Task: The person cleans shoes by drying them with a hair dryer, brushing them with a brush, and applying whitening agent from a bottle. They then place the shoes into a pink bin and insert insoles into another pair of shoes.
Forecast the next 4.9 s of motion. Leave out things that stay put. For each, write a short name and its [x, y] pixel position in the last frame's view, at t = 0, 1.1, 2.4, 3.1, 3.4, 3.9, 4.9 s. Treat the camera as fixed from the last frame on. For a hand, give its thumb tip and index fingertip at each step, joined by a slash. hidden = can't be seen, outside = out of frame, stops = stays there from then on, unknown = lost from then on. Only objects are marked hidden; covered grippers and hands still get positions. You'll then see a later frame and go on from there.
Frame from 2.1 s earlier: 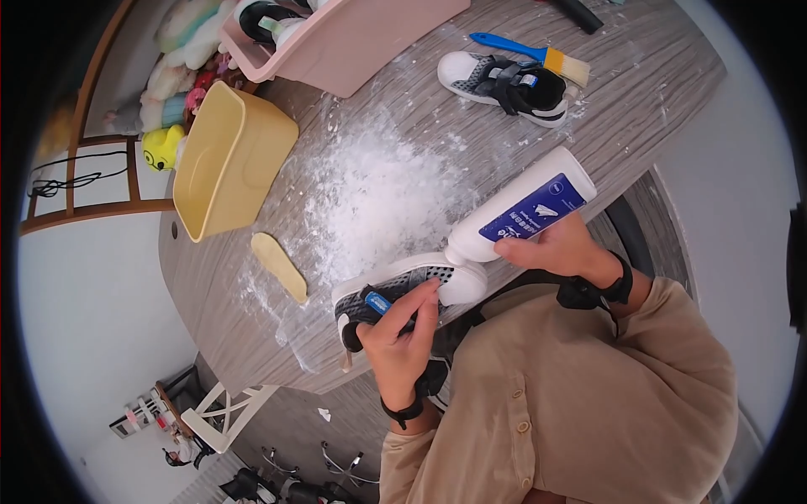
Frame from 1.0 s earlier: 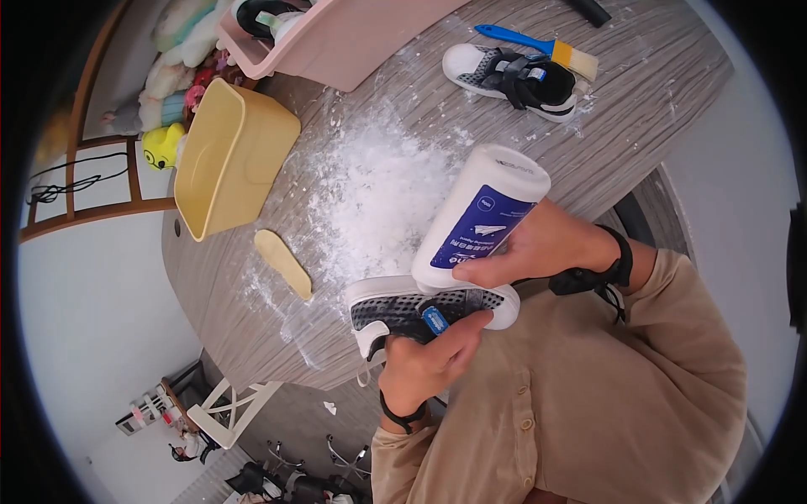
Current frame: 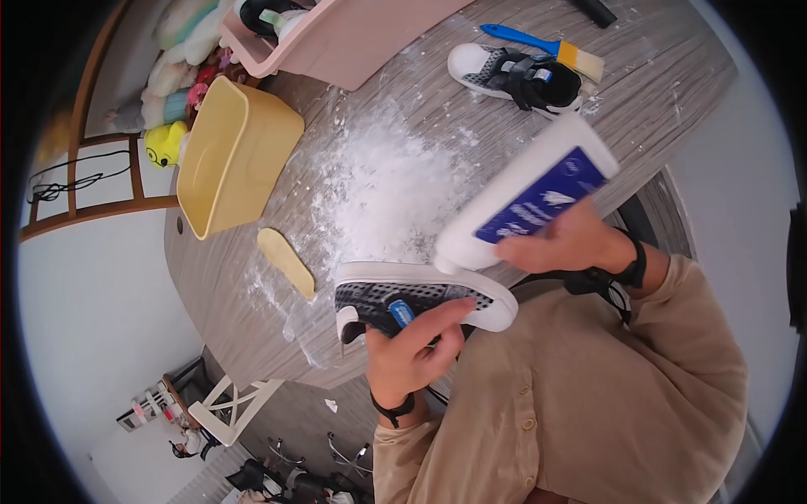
small black and gray sneaker with white toe: [421, 295] [444, 300] [459, 304] [420, 240] [394, 238] [384, 257] [407, 258]
white whitening bottle with blue label: [530, 195] [513, 216] [493, 207] [499, 141] [501, 140] [505, 151] [533, 246]
left hand: [445, 318]/[463, 308] [478, 329]/[494, 324] [480, 343]/[494, 343] [427, 274]/[450, 222] [398, 286]/[436, 248] [436, 280]/[432, 247] [423, 268]/[392, 216]
right hand: [493, 258]/[484, 220] [482, 272]/[471, 238] [466, 261]/[453, 226] [474, 177]/[471, 152] [476, 175]/[472, 153] [481, 186]/[477, 164] [492, 276]/[480, 234]

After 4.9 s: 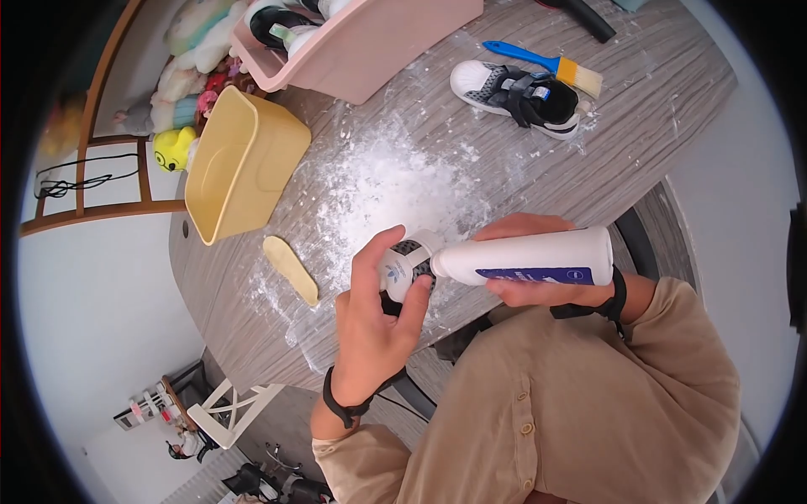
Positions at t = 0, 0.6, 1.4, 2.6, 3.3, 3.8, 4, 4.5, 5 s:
small black and gray sneaker with white toe: [409, 270] [393, 284] [386, 280] [404, 287] [398, 284] [415, 284] [393, 270] [431, 291] [458, 305]
white whitening bottle with blue label: [527, 260] [520, 206] [522, 186] [520, 313] [529, 210] [498, 195] [551, 201] [519, 210] [492, 185]
left hand: [423, 279]/[395, 230] [444, 325]/[475, 299] [434, 313]/[438, 298] [408, 271]/[375, 246] [446, 325]/[448, 320] [462, 347]/[483, 344] [440, 333]/[458, 328] [474, 355]/[489, 365] [493, 375]/[501, 384]
right hand: [488, 288]/[477, 248] [489, 251]/[484, 220] [482, 236]/[478, 208] [499, 301]/[483, 267] [493, 261]/[487, 233] [474, 245]/[468, 211] [513, 253]/[510, 217] [489, 262]/[483, 231] [461, 235]/[456, 207]

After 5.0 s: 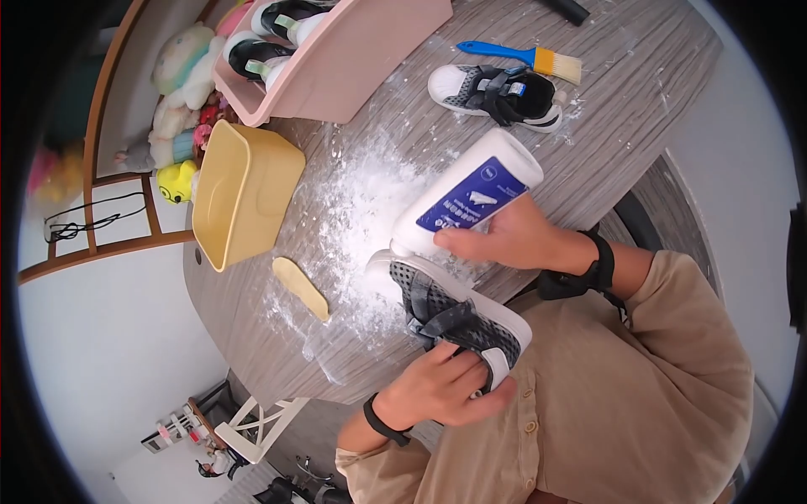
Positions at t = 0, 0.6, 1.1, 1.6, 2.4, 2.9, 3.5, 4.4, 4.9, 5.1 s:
small black and gray sneaker with white toe: [449, 312] [454, 321] [373, 276] [385, 239] [382, 248] [382, 248] [379, 246] [352, 259] [354, 272] [354, 270]
white whitening bottle with blue label: [468, 193] [505, 215] [548, 126] [561, 4] outside outside stops
blue-handled brush: [523, 57] [523, 57] [523, 57] [523, 57] [523, 57] [523, 57] [523, 57] [585, 8] [452, 78] outside
left hand: [491, 377]/[499, 386] [480, 384]/[494, 392] [429, 315]/[447, 283] [420, 297]/[444, 272] [353, 337]/[338, 325] [341, 301]/[329, 286] [403, 267]/[354, 232] [357, 296]/[324, 261] [353, 306]/[325, 273] [348, 302]/[326, 272]
right hand: [443, 245]/[436, 218] [479, 269]/[468, 237] [523, 165]/[515, 132] [580, 14]/outside outside [476, 2]/outside [524, 37]/[530, 21] [595, 31]/[587, 16] [492, 82]/[466, 70] [556, 12]/outside

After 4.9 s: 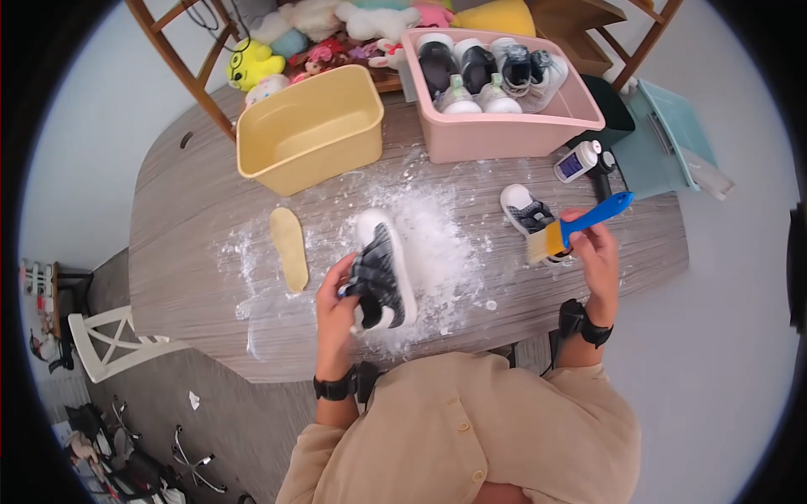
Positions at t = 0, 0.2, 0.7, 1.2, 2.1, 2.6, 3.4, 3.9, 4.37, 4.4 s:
small black and gray sneaker with white toe: [380, 272] [377, 270] [382, 275] [386, 273] [382, 268] [393, 276] [401, 273] [408, 275] [400, 277] [400, 277]
blue-handled brush: [575, 226] [629, 211] [561, 197] stops
black and red hair dryer: [601, 173] [601, 173] [601, 173] [601, 173] [634, 202] [462, 276] [484, 241] [481, 248] [462, 261] [462, 261]
left hand: [358, 297]/[354, 256] [353, 291]/[349, 255] [359, 300]/[354, 261] [360, 297]/[356, 257] [361, 289]/[355, 255] [369, 299]/[364, 261] [378, 293]/[375, 262] [376, 298]/[370, 272] [371, 299]/[367, 264] [373, 298]/[368, 264]
right hand: [575, 234]/[568, 219] [619, 223]/[617, 210] [566, 208]/[569, 200] [608, 189]/[616, 186] [628, 221]/[624, 214] [484, 293]/[461, 285] [504, 245]/[467, 252] [495, 261]/[472, 262] [479, 267]/[456, 275] [478, 267]/[456, 275]

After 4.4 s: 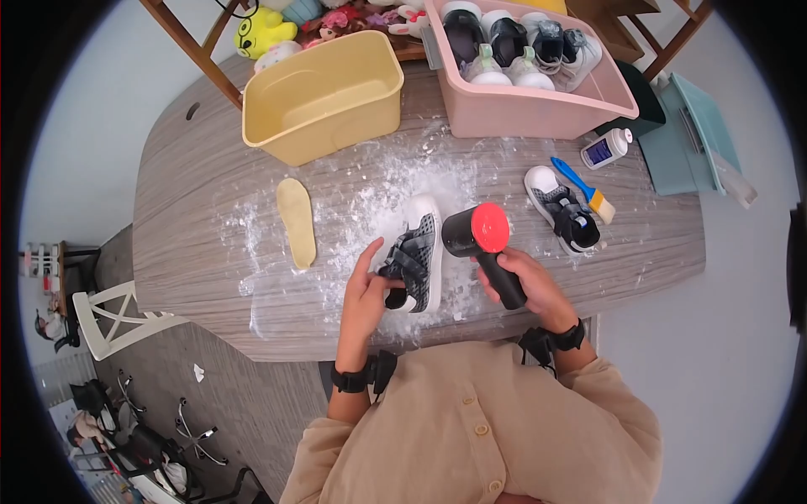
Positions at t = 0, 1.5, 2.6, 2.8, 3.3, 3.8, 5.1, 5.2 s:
small black and gray sneaker with white toe: [415, 257] [398, 218] [396, 218] [397, 217] [405, 225] [399, 224] [406, 227] [406, 228]
black and red hair dryer: [483, 244] [472, 257] [468, 255] [466, 255] [463, 244] [458, 252] [461, 258] [461, 258]
left hand: [384, 279]/[380, 241] [409, 246]/[385, 211] [413, 248]/[390, 214] [413, 248]/[391, 214] [416, 246]/[395, 216] [410, 246]/[391, 215] [413, 247]/[399, 217] [414, 247]/[398, 217]
right hand: [501, 253]/[475, 259] [497, 268]/[474, 274] [493, 266]/[474, 275] [492, 265]/[473, 275] [488, 253]/[472, 265] [486, 258]/[470, 271] stops

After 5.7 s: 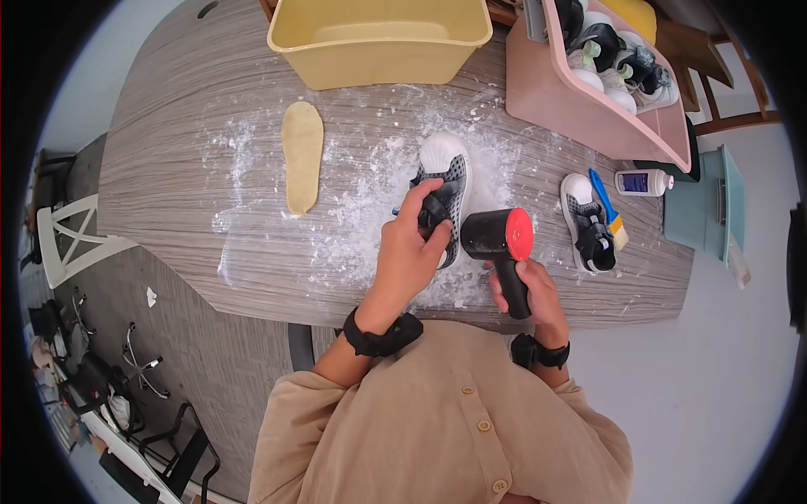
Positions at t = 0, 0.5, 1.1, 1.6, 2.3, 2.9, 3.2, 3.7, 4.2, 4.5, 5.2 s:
black and red hair dryer: [499, 248] [500, 243] [501, 235] [502, 234] [502, 229] [503, 226] [504, 222] [505, 216] [506, 205] [508, 186] [510, 179]
right hand: [521, 259]/[491, 263] [519, 254]/[493, 258] [520, 247]/[492, 250] [519, 243]/[492, 246] [520, 239]/[492, 241] [521, 236]/[491, 237] [521, 234]/[490, 233] [523, 229]/[491, 226] [525, 215]/[492, 217] [526, 195]/[492, 199] [528, 188]/[495, 192]

